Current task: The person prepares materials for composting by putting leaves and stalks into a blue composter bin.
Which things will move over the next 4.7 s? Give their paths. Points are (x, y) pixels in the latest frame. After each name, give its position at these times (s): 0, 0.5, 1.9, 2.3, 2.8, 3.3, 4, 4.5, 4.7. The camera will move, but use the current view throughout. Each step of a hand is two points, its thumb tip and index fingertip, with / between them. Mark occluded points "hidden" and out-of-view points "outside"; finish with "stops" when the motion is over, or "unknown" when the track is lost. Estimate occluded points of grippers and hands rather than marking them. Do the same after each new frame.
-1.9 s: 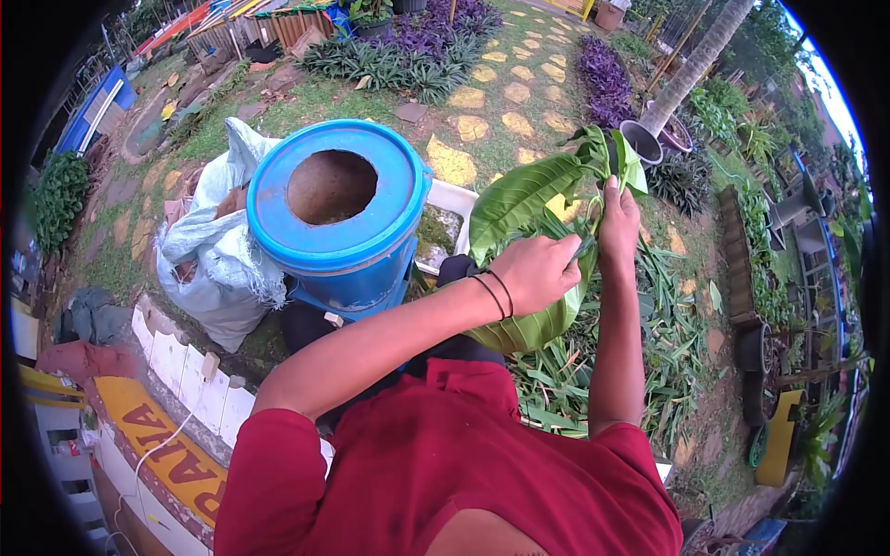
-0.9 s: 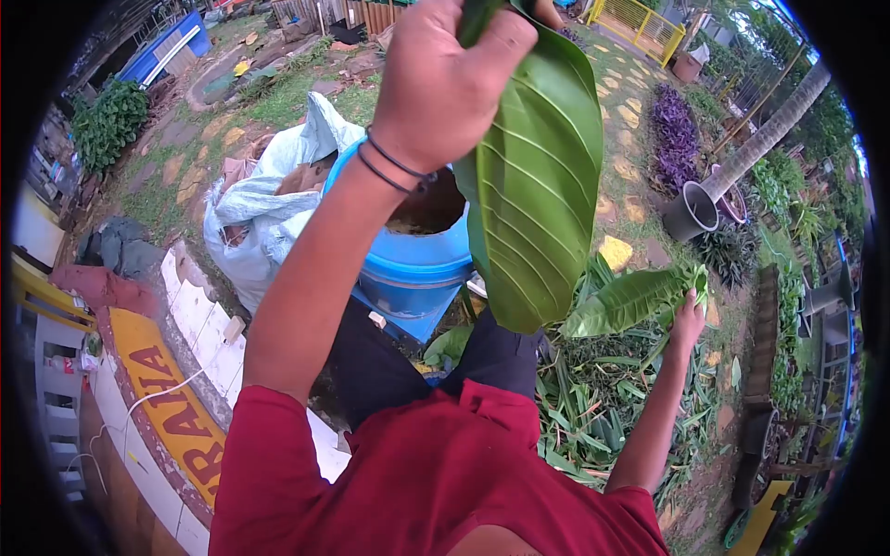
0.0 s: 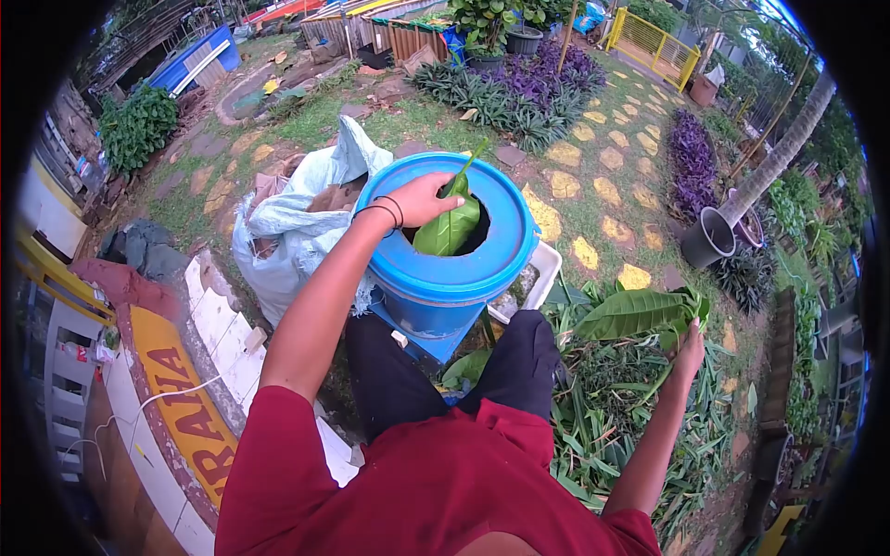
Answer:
large green leaf: (448, 224) (427, 237) (454, 245) (454, 245) (454, 245) hidden hidden hidden hidden
large green leaf: (629, 314) (636, 306) (623, 267) (619, 291) (489, 378) (522, 172) (415, 231) (437, 194) (426, 228)
leafy green stalk: (693, 310) (686, 307) (677, 264) (654, 251) (653, 269) (681, 298) (689, 246) (663, 182) (653, 143)
left hand: (457, 190)/(462, 187) (443, 218)/(440, 214) (570, 232)/(562, 217) (640, 273)/(632, 246) (639, 337)/(625, 329) outside (461, 160)/(462, 159) (466, 109)/(468, 101) (448, 202)/(452, 193)
right hand: (698, 318)/(687, 329) (691, 315)/(681, 323) (689, 274)/(676, 281) (669, 269)/(654, 278) (672, 279)/(657, 290) (691, 303)/(679, 309) (709, 262)/(696, 266) (708, 198)/(686, 198) (723, 147)/(706, 150)

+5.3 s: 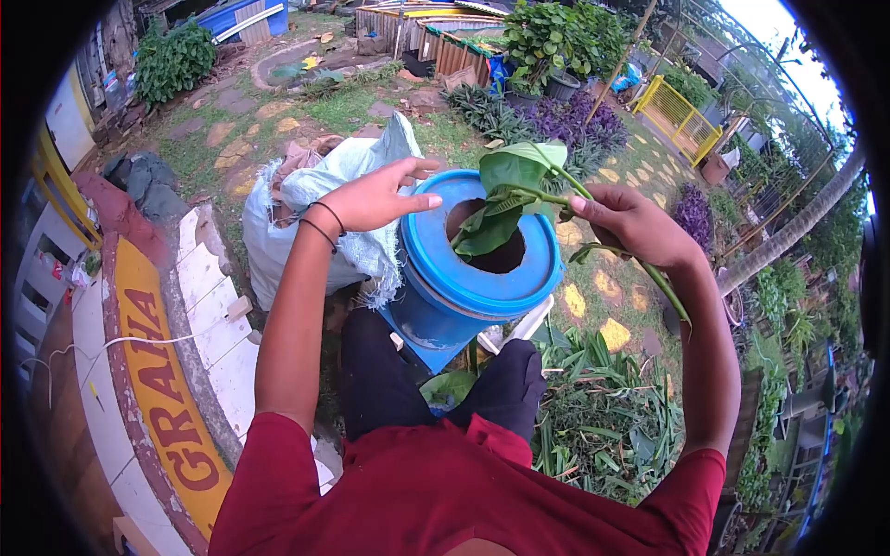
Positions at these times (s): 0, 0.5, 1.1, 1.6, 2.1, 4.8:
leafy green stalk: (526, 192) (521, 234) (523, 240) (509, 237) (499, 252) hidden
left hand: (440, 201)/(436, 167) (549, 210)/(531, 215) (512, 214)/(501, 214) (505, 267)/(490, 238) (510, 254)/(504, 238) unknown
right hand: (576, 203)/(574, 223) (580, 254)/(603, 252) (584, 247)/(588, 244) (545, 235)/(543, 230) (539, 263)/(536, 256) unknown

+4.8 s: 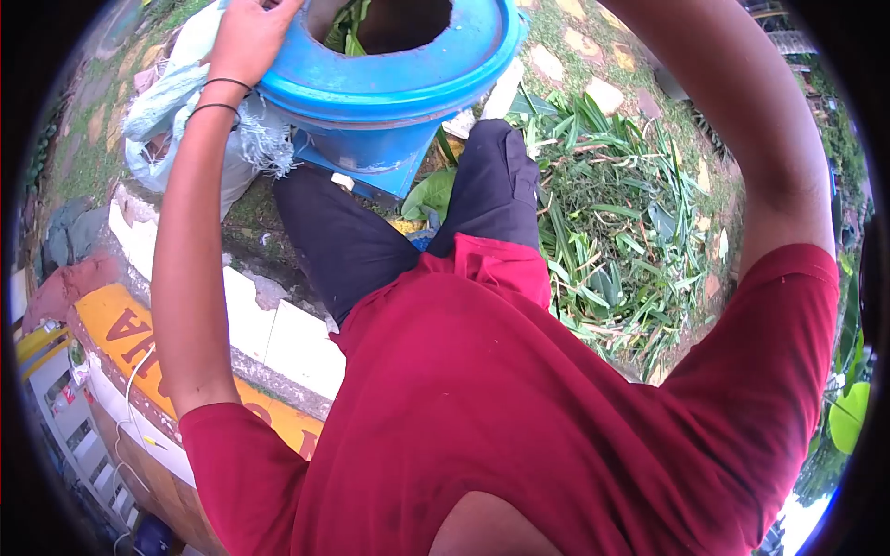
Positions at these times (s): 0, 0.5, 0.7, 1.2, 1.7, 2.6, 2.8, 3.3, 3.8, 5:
leafy green stalk: hidden (361, 15) (363, 23) (374, 40) (358, 48) (365, 39) (362, 48) hidden hidden hidden
bunch of dry brown leaves: hidden hidden hidden hidden hidden hidden hidden (185, 31) (185, 31) (231, 49)

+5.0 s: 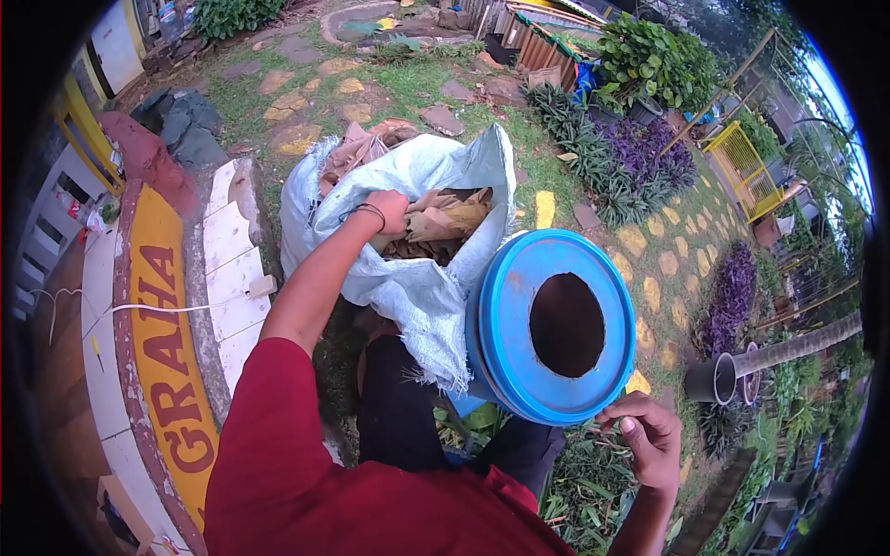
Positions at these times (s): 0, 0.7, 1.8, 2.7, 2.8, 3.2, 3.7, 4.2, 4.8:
pale woven sack of dry leaves: (424, 243) (424, 243) (424, 243) (424, 243) (424, 243) (424, 243) (424, 243) (411, 251) (411, 261)
bunch of dry brown leaves: (442, 217) (552, 59) (590, 307) (544, 329) (538, 335) (549, 346) stops
left hand: (400, 224)/(395, 215) (523, 72)/(516, 63) (540, 292)/(549, 261) (545, 351)/(551, 314) (548, 372)/(557, 335) (454, 376)/(469, 347) (431, 279)/(434, 264) (368, 335)/(375, 326) (348, 240)/(343, 223)
right hand: (623, 419)/(608, 413) (665, 267)/(686, 200) (580, 365)/(632, 317) (556, 356)/(550, 350) (542, 364)/(531, 359) (565, 337)/(555, 326) (571, 316)/(568, 305) (708, 412)/(699, 397) (603, 461)/(596, 449)

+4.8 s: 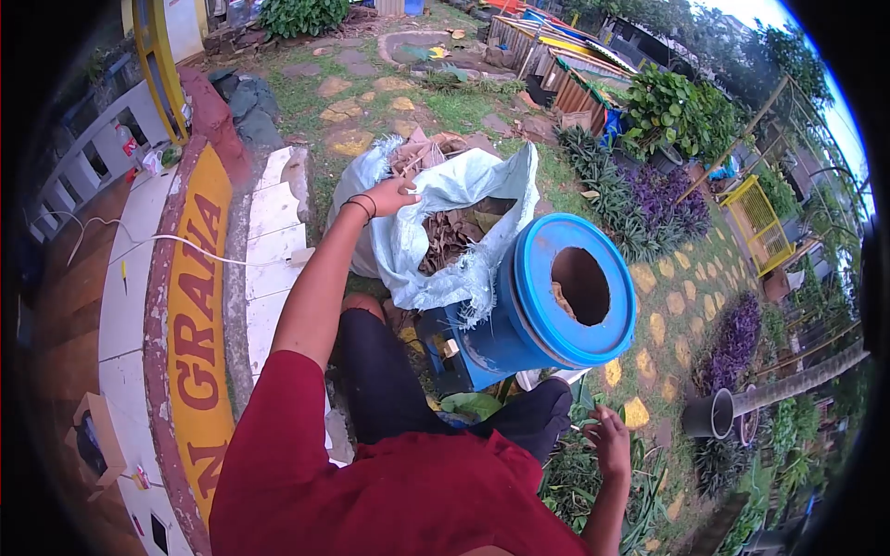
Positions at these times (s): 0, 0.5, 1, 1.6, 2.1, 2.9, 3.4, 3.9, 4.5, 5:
pale woven sack of dry leaves: (456, 234) (460, 246) (431, 240) (378, 190) (377, 199) (388, 200) (394, 200) (382, 193) (388, 196) (407, 210)
bunch of dry brown and yellow leaves: hidden hidden hidden (459, 198) (459, 198) (463, 198) (461, 207) (467, 210) (451, 196) (459, 157)
left hand: (417, 197)/(412, 188) (453, 276)/(455, 268) (429, 266)/(432, 261) (294, 137)/(287, 135) (287, 146)/(278, 147) (294, 129)/(287, 128) (300, 135)/(296, 132) (302, 135)/(296, 133) (312, 136)/(305, 132) (330, 136)/(320, 130)
right hand: (608, 412)/(601, 407) (550, 228)/(544, 228) (400, 193)/(416, 165) (412, 147)/(422, 160) (422, 216)/(444, 203) (464, 174)/(457, 164) (476, 225)/(462, 205) (466, 237)/(460, 221) (452, 202)/(455, 199) (471, 154)/(465, 149)

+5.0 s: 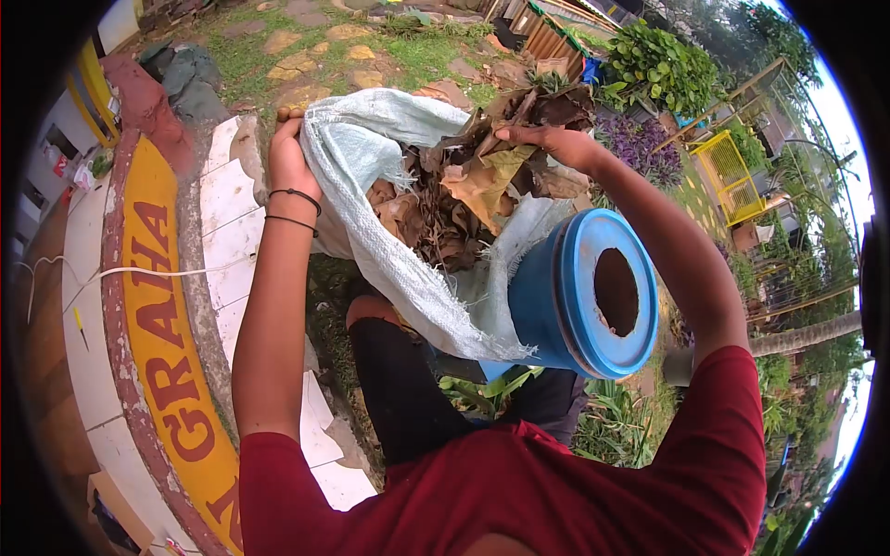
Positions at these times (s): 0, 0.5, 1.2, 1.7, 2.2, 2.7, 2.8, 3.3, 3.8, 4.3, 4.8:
pale woven sack of dry leaves: (424, 215) (449, 229) (447, 225) (450, 225) (452, 226) (453, 229) (455, 230) (444, 232) (444, 231) (428, 224) (394, 193)
bunch of dry brown and yellow leaves: (512, 156) (693, 147) (687, 281) (648, 294) (643, 295) (631, 286) (621, 291) (617, 297) (612, 318) hidden hidden
left hand: (301, 115)/(286, 109) (318, 133)/(306, 128) (310, 139)/(298, 133) (312, 135)/(302, 127) (321, 129)/(308, 122) (319, 128)/(306, 117) (318, 129)/(306, 119) (309, 142)/(301, 131) (310, 141)/(302, 132) (295, 135)/(286, 128) (280, 111)/(262, 105)
right hand: (510, 141)/(495, 129) (737, 137)/(718, 124) (736, 294)/(725, 277) (650, 286)/(640, 277) (635, 314)/(625, 300) (619, 301)/(623, 274) (607, 312)/(604, 292) (627, 308)/(619, 266) (588, 300)/(580, 295) (533, 226)/(521, 207) (366, 220)/(374, 197)

